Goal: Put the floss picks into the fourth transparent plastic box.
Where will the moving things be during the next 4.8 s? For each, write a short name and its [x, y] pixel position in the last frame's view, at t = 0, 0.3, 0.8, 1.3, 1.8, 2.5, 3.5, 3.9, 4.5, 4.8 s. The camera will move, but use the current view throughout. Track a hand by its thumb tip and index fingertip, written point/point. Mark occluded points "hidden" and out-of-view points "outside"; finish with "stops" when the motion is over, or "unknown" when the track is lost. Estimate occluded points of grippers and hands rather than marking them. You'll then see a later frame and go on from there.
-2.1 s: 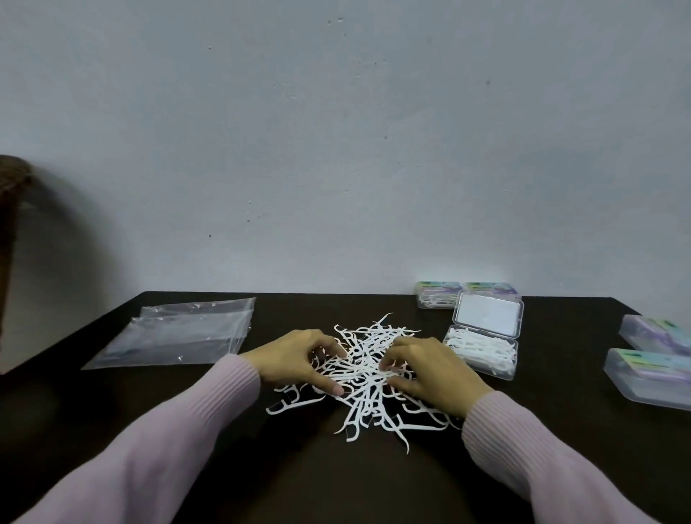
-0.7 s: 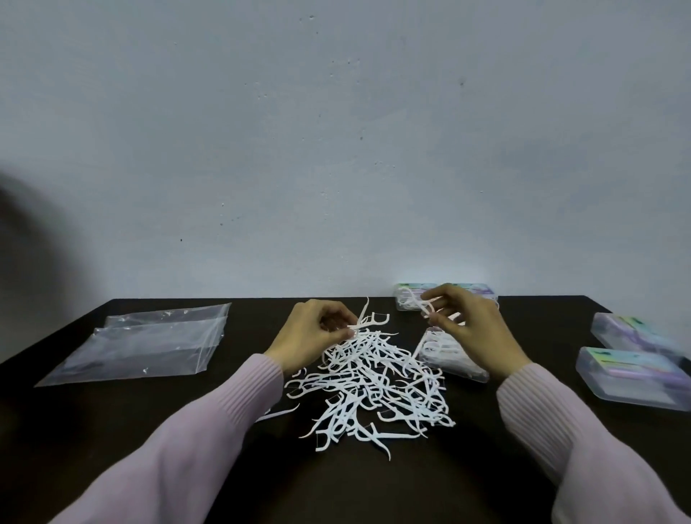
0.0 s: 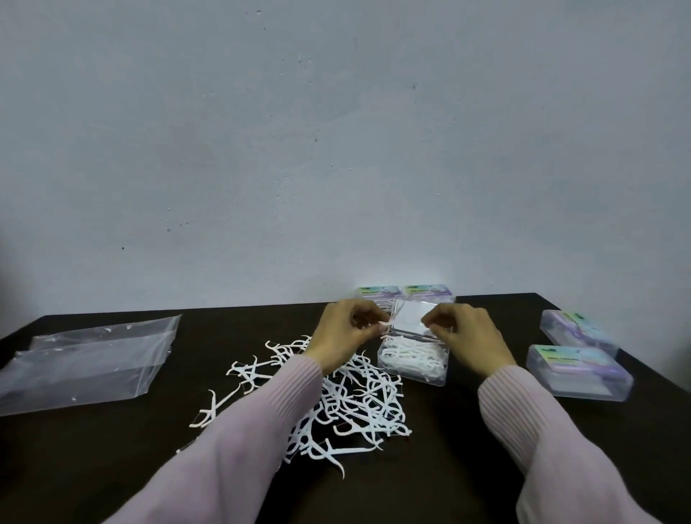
small bunch of white floss picks: [389, 323] [418, 333] [413, 337] [410, 341] hidden hidden hidden hidden hidden hidden
left hand: [388, 326]/[390, 316] [411, 333]/[417, 324] [410, 332]/[421, 313] [407, 343]/[409, 327] [413, 341]/[416, 327] [388, 340]/[392, 328] [394, 330]/[406, 316] [390, 333]/[407, 320] [383, 331]/[400, 321] [377, 319]/[389, 306]
right hand: [429, 325]/[421, 322] [458, 334]/[454, 329] [447, 345]/[449, 347] [443, 335]/[441, 329] [436, 332]/[428, 328] [443, 337]/[434, 331] [431, 336]/[423, 330] [432, 338]/[423, 330] [430, 345]/[428, 342] [448, 324]/[448, 324]

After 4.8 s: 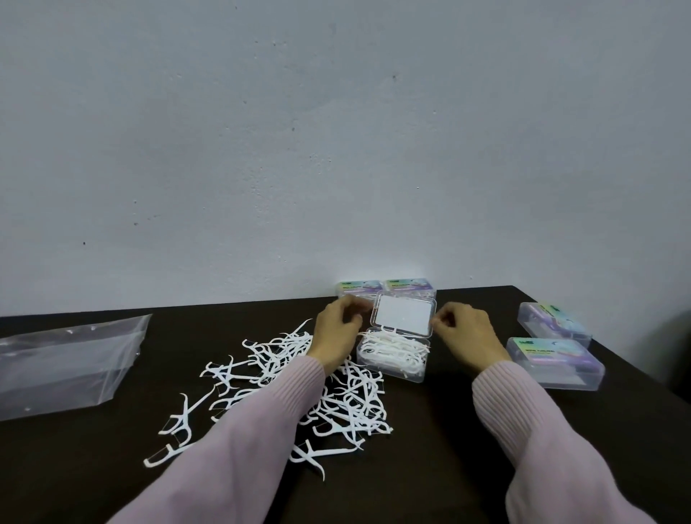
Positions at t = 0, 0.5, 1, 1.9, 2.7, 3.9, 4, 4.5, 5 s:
left hand: [358, 315]/[370, 302] [372, 318]/[373, 304] [385, 302]/[364, 295] [380, 335]/[385, 314] [394, 346]/[388, 316] [395, 346]/[406, 318] [393, 349]/[406, 319] [392, 343]/[403, 316] [389, 340]/[399, 316]
right hand: [429, 319]/[429, 319] [417, 321]/[421, 323] [414, 314]/[414, 315] [421, 325]/[424, 305] [418, 326]/[434, 317] [420, 326]/[429, 321] [421, 326]/[430, 320] [418, 325]/[426, 322] [417, 321]/[425, 325]

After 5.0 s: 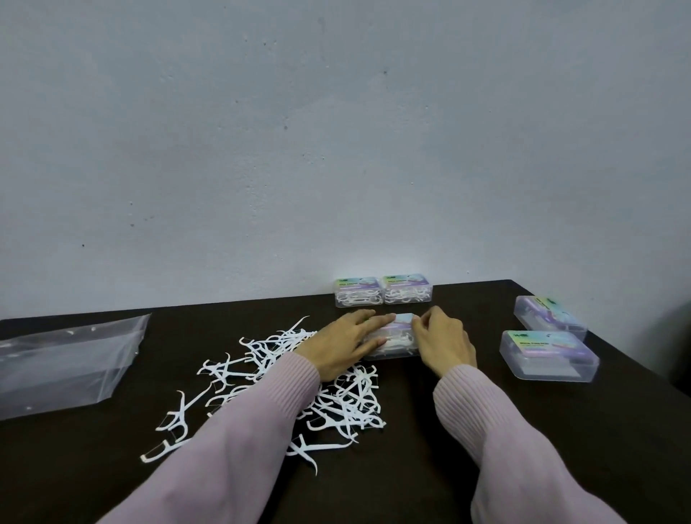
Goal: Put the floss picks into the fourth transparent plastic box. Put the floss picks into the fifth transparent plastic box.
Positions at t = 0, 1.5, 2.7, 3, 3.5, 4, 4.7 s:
clear plastic box with labelled lid: [393, 336] [385, 332] [385, 328] [379, 323] [359, 309] stops
pile of white floss picks: [322, 394] [322, 394] [322, 394] [322, 394] [322, 394] [322, 394] [288, 392]
left hand: [383, 335]/[394, 311] [373, 341]/[361, 311] [368, 325]/[355, 323] [343, 330]/[356, 315] [283, 318]/[302, 314] [261, 323]/[280, 319] [238, 356]/[239, 329]
right hand: [412, 316]/[420, 319] [402, 321]/[417, 322] [403, 319]/[416, 312] [383, 324]/[396, 306] [363, 307]/[379, 294] [340, 307]/[339, 294] [274, 341]/[272, 332]

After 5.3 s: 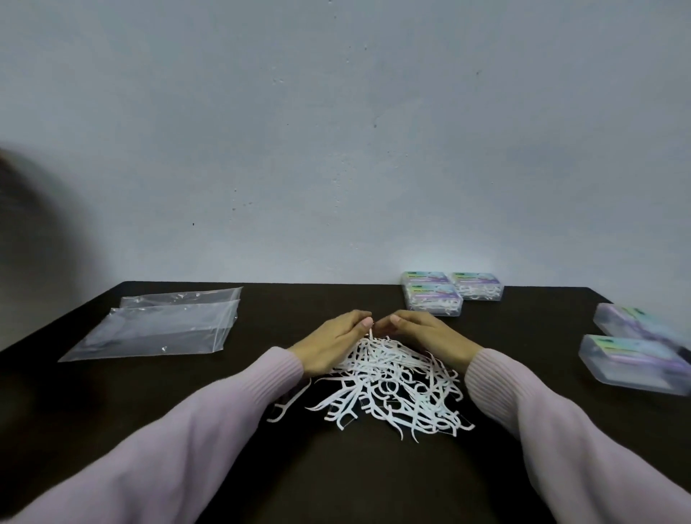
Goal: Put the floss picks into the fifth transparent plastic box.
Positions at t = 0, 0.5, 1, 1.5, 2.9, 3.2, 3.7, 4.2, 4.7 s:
clear plastic box with labelled lid: [636, 364] [636, 364] [609, 361] [534, 344] [498, 342] stops
left hand: [372, 318]/[373, 310] [484, 321]/[483, 313] [603, 372]/[605, 322] [532, 346]/[534, 319] [467, 298]/[478, 272] [459, 302]/[470, 276] [390, 335]/[397, 328] [352, 375]/[357, 341] [350, 354]/[359, 341]
right hand: [387, 317]/[371, 328] [511, 341]/[491, 328] [606, 348]/[617, 330] [536, 361]/[539, 315] [497, 365]/[521, 312] [500, 327]/[513, 307] [418, 355]/[424, 338] [389, 356]/[388, 339] [401, 340]/[397, 333]

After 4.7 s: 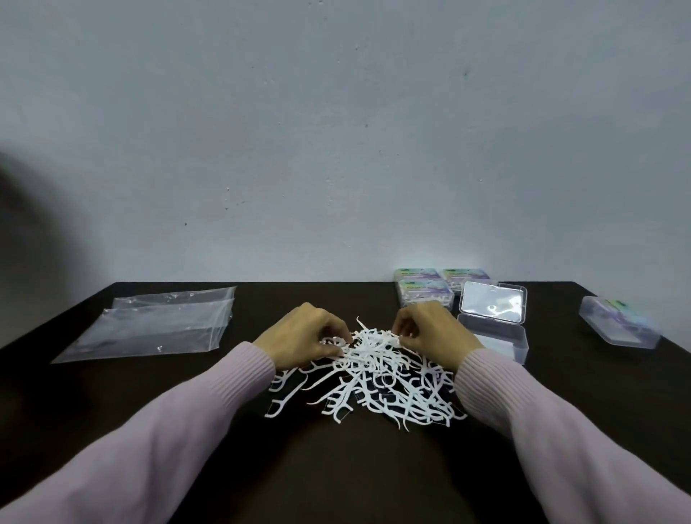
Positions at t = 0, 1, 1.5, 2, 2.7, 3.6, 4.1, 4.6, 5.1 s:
small bunch of white floss picks: [339, 342] [366, 290] [435, 286] [481, 324] hidden hidden hidden hidden hidden
small bunch of white floss picks: [393, 340] [428, 299] [482, 322] [492, 341] hidden hidden hidden hidden hidden
left hand: [346, 349]/[354, 337] [361, 286]/[361, 282] [433, 287]/[435, 281] [478, 323]/[485, 310] [459, 329]/[474, 313] [420, 312]/[443, 307] [355, 347]/[361, 333] [341, 363]/[345, 336] [342, 366]/[335, 341]
right hand: [396, 335]/[391, 329] [435, 300]/[434, 291] [494, 322]/[489, 309] [507, 322]/[499, 311] [487, 326]/[471, 325] [470, 324]/[458, 327] [381, 370]/[385, 330] [383, 358]/[371, 341] [370, 357]/[372, 333]

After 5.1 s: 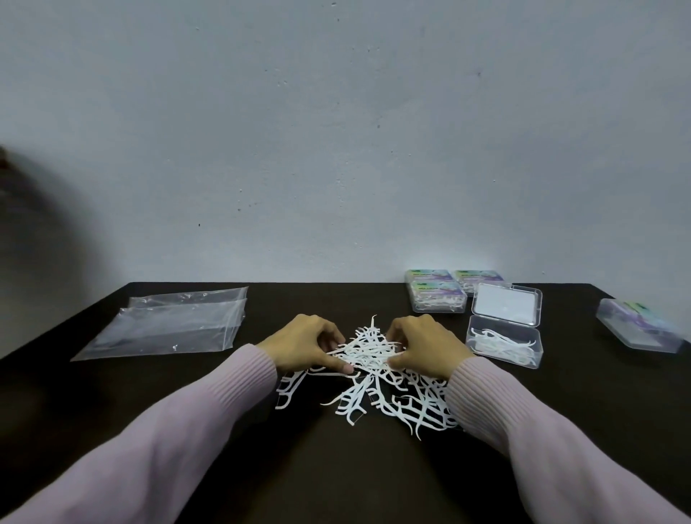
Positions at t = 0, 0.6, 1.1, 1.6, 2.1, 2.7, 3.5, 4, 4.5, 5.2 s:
small bunch of white floss picks: hidden [352, 339] [367, 303] [434, 284] [486, 304] [494, 336] hidden hidden hidden hidden
small bunch of white floss picks: hidden [410, 336] [443, 318] [505, 341] [505, 341] hidden hidden hidden hidden hidden
single white floss pick: hidden hidden [472, 350] [539, 353] [568, 356] [556, 353] hidden hidden hidden hidden
left hand: [354, 367]/[346, 341] [351, 349]/[352, 337] [375, 309]/[373, 300] [443, 291]/[439, 282] [501, 313]/[493, 300] [493, 321]/[495, 313] [441, 317]/[455, 314] [384, 361]/[383, 331] [374, 366]/[381, 337] [373, 362]/[370, 352]
right hand: [382, 358]/[384, 335] [413, 339]/[408, 327] [445, 319]/[443, 308] [505, 309]/[500, 298] [538, 309]/[530, 303] [558, 355]/[556, 350] [496, 324]/[487, 322] [402, 367]/[393, 333] [404, 348]/[404, 333] [410, 354]/[420, 354]

